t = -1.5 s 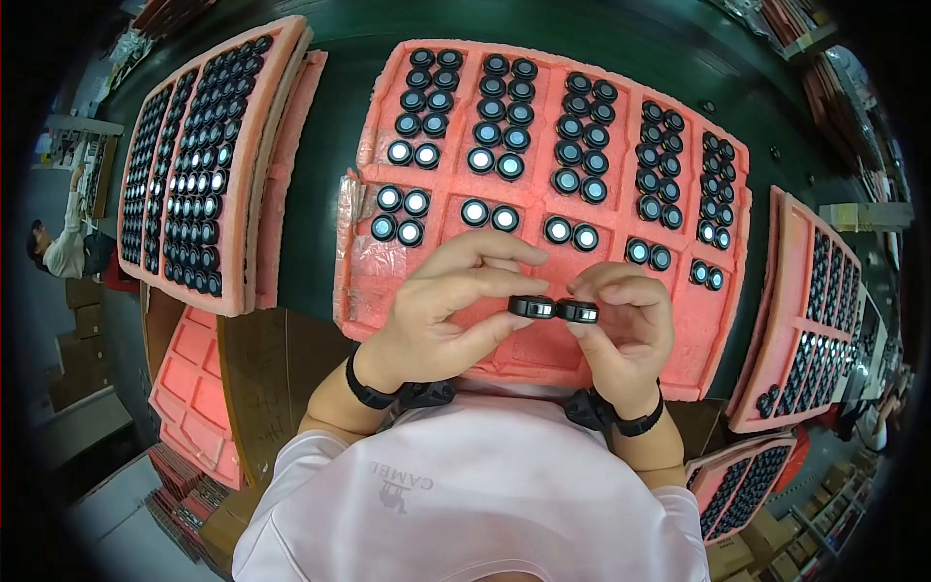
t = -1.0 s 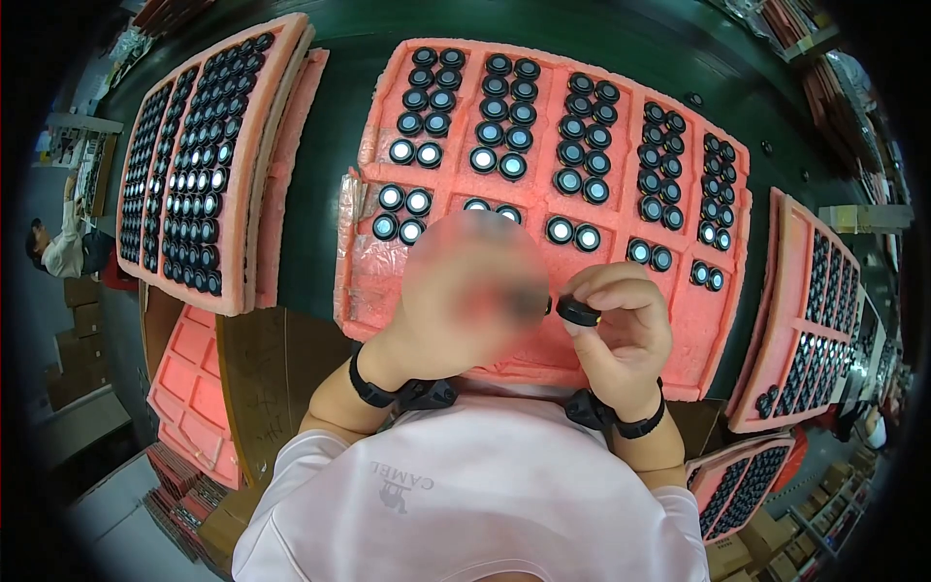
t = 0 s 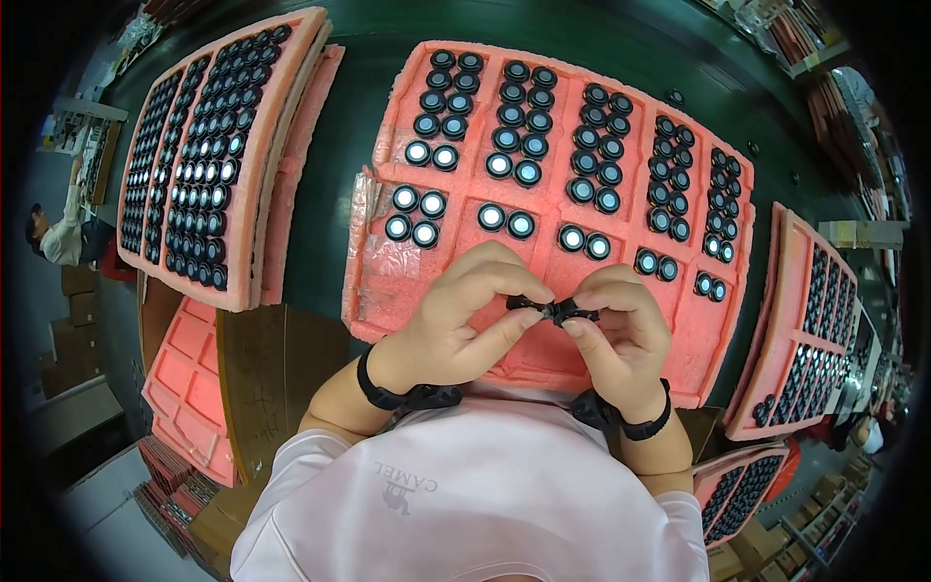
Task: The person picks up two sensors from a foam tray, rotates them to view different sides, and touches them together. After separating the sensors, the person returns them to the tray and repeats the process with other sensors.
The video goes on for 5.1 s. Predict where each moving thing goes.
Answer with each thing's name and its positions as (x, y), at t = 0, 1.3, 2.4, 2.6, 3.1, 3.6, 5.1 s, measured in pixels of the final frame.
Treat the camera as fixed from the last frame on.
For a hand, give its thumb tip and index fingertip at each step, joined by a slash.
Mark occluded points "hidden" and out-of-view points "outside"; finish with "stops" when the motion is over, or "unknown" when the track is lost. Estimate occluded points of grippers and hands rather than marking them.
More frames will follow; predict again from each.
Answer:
round black sensor: (527, 304) (478, 249) (478, 249) (478, 249) (482, 249) (487, 247) (516, 234)
round black sensor: (575, 310) (515, 308) (512, 312) (521, 284) (513, 262) (516, 253) (516, 253)
round black sensor: (676, 97) (676, 97) (676, 97) (676, 97) (676, 97) (676, 97) (561, 1)
round black sensor: (754, 148) (754, 148) (754, 148) (754, 148) (754, 148) (754, 148) (651, 108)
left hand: (528, 317)/(540, 294) (489, 327)/(509, 286) (493, 329)/(515, 297) (458, 275)/(466, 256) (471, 259)/(479, 249) (475, 255)/(482, 241) (573, 27)/(567, 16)
right hand: (563, 328)/(578, 304) (543, 319)/(527, 299) (539, 325)/(527, 311) (540, 298)/(530, 278) (529, 276)/(527, 259) (538, 264)/(538, 240) (651, 111)/(637, 96)

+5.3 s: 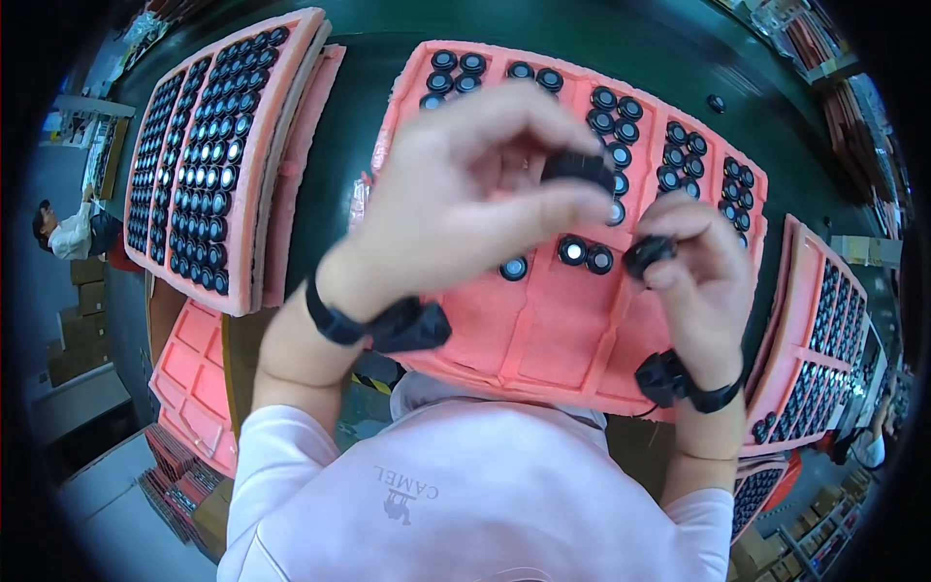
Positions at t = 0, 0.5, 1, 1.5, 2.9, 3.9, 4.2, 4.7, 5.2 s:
round black sensor: (577, 175) (568, 292) (569, 281) (571, 285) (561, 295) (566, 295) (565, 281) stops
round black sensor: (649, 258) (620, 304) (623, 291) (617, 294) (609, 303) (591, 303) (591, 291) stops
round black sensor: (716, 103) (716, 103) (716, 103) (716, 103) (716, 103) (716, 103) (716, 103) (716, 103) (582, 34)
round black sensor: hidden hidden hidden hidden (780, 167) (780, 167) (780, 167) (780, 167) (770, 144)
left hand: (592, 206)/(583, 168) (564, 308)/(578, 279) (554, 305)/(571, 264) (555, 312)/(569, 266) (567, 305)/(580, 286) (551, 300)/(566, 294) (548, 291)/(559, 288) (558, 298)/(569, 286) (544, 26)/(537, 19)
right hand: (636, 272)/(640, 227) (596, 314)/(613, 289) (598, 318)/(624, 289) (596, 317)/(626, 287) (595, 315)/(613, 288) (605, 318)/(604, 300) (605, 312)/(603, 296) (658, 280)/(661, 251) (758, 149)/(766, 141)

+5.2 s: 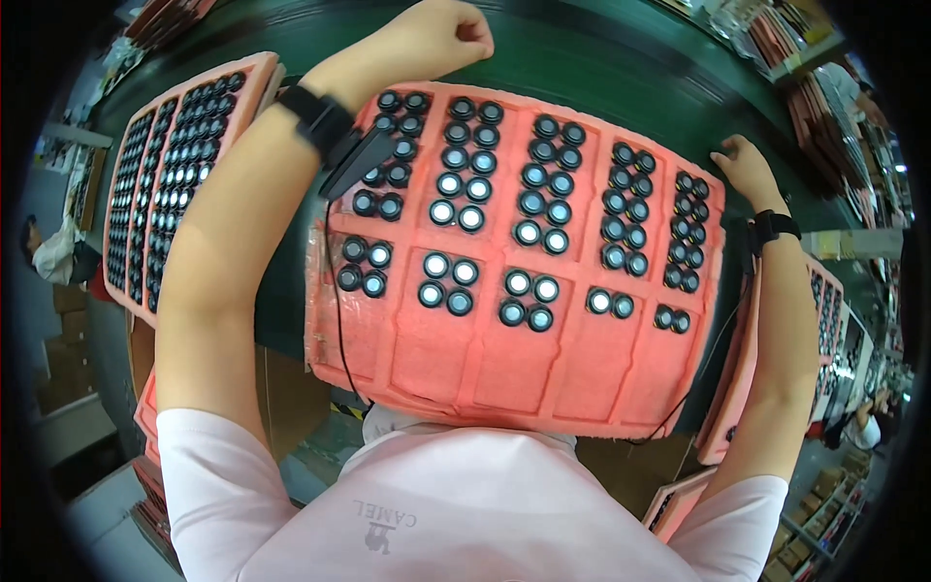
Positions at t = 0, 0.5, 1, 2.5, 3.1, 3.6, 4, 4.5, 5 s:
round black sensor: (475, 52) (458, 44) (526, 134) (525, 317) (524, 322) (524, 324) (523, 321) (519, 328) (560, 322)
round black sensor: (729, 150) (723, 138) (623, 299) (566, 333) (567, 337) (566, 339) (563, 334) (557, 337) (632, 319)
left hand: (483, 57)/(477, 50) (456, 57)/(449, 46) (527, 154)/(528, 121) (513, 340)/(531, 298) (519, 332)/(541, 299) (510, 334)/(532, 309) (517, 337)/(528, 305) (525, 340)/(533, 317) (547, 335)/(571, 310)
right hand: (717, 156)/(725, 147) (719, 147)/(722, 133) (606, 310)/(626, 252) (551, 345)/(580, 318) (558, 343)/(591, 316) (559, 341)/(585, 318) (552, 345)/(578, 310) (553, 342)/(570, 318) (622, 329)/(636, 303)

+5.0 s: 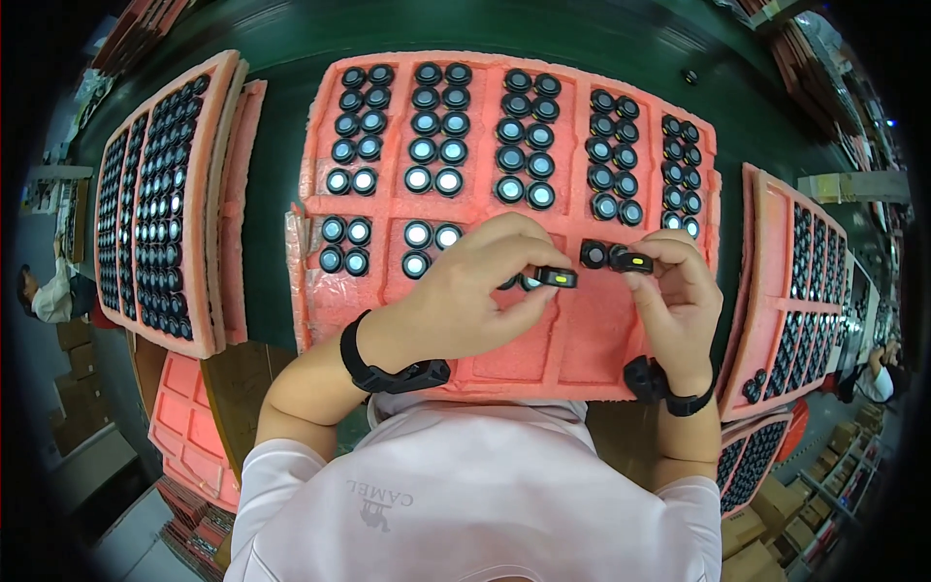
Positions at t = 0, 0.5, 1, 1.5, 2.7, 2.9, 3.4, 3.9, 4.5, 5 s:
round black sensor: (554, 276) (577, 280) (594, 282) stops
round black sensor: (631, 262) (617, 293) (612, 285) (601, 282) stops
round black sensor: (689, 76) (689, 76) (689, 76) (689, 76) (544, 266) (546, 279) (541, 281) (538, 281) (548, 292) (523, 298)
left hand: (543, 293)/(565, 263) (574, 309)/(586, 297) (577, 302)/(587, 290) (548, 308)/(551, 294) (490, 251)/(498, 239) (511, 276)/(513, 249) (529, 307)/(538, 249) (527, 305)/(537, 252) (516, 303)/(534, 269) (512, 317)/(536, 279)
right hand: (623, 281)/(635, 251) (635, 308)/(635, 292) (633, 303)/(631, 288) (672, 104)/(675, 88) (536, 286)/(540, 248) (535, 297)/(542, 265) (545, 286)/(547, 259) (545, 298)/(545, 270) (545, 307)/(554, 276) (535, 305)/(528, 290)

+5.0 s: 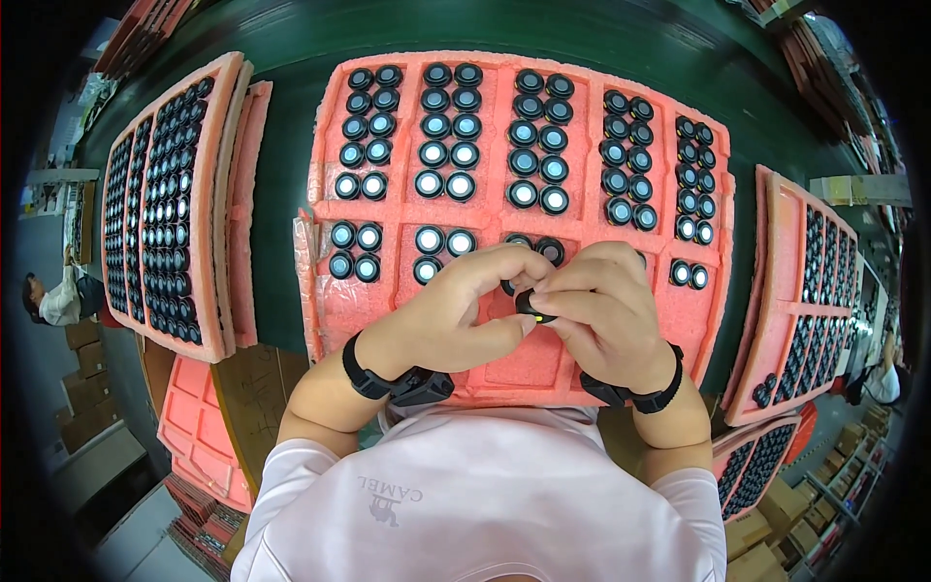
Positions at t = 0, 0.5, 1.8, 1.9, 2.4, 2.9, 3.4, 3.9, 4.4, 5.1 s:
round black sensor: (537, 306) (538, 305) (676, 298) stops
round black sensor: (759, 391) (759, 391) (759, 391) (759, 391) (757, 387) (744, 388) (577, 275) (569, 288) (546, 302) (551, 308)
left hand: (526, 325)/(551, 287) (526, 323)/(550, 290) (526, 317)/(545, 292) (517, 308)/(540, 287) (515, 286)/(539, 274) (513, 286)/(535, 274) (473, 267)/(485, 253) (530, 308)/(535, 258) (536, 326)/(552, 266) (524, 323)/(540, 279)
right hand: (549, 312)/(543, 299) (550, 312)/(544, 299) (700, 335)/(710, 321) (720, 350)/(731, 338) (755, 402)/(765, 385) (730, 397)/(755, 375) (552, 301)/(566, 258) (554, 301)/(562, 277) (553, 307)/(551, 274) (552, 323)/(558, 287)

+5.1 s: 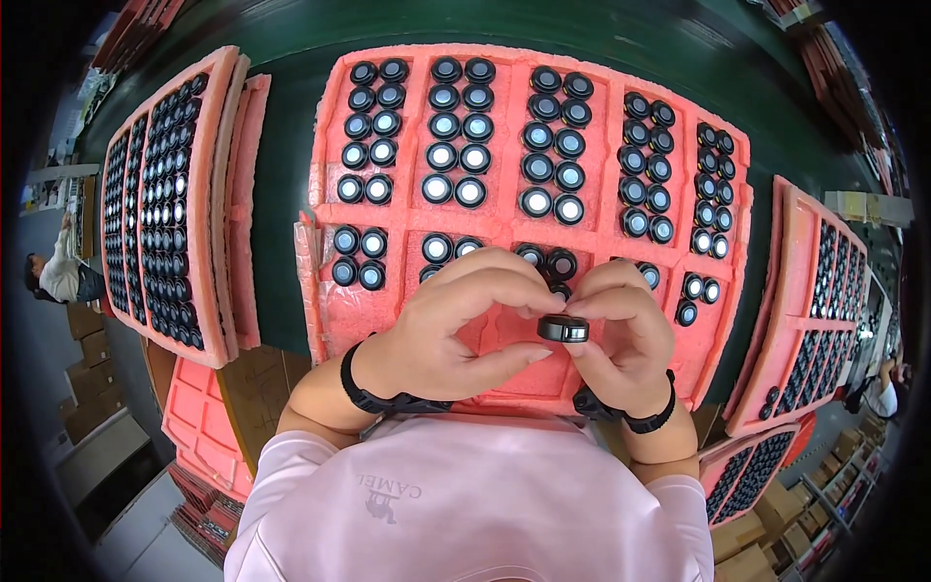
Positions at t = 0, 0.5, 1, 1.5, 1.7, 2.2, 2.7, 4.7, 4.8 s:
round black sensor: (563, 329) (561, 331) (564, 324) (557, 324) (556, 320) (657, 323) (702, 326) (713, 321) (713, 321)
pair of round black sensors: (770, 403) (770, 403) (770, 403) (770, 403) (770, 403) (770, 403) (770, 403) (663, 358) (639, 354)
left hand: (534, 343)/(554, 302) (529, 335)/(554, 311) (543, 336)/(563, 301) (541, 332)/(560, 294) (541, 327)/(558, 291) (527, 316)/(548, 291) (534, 319)/(550, 306) (547, 342)/(555, 316) (549, 345)/(557, 316)
right hand: (563, 342)/(572, 309) (566, 339)/(572, 314) (567, 336)/(577, 313) (553, 329)/(559, 305) (553, 324)/(557, 303) (654, 335)/(666, 313) (706, 344)/(713, 330) (657, 380)/(678, 338) (623, 381)/(642, 333)

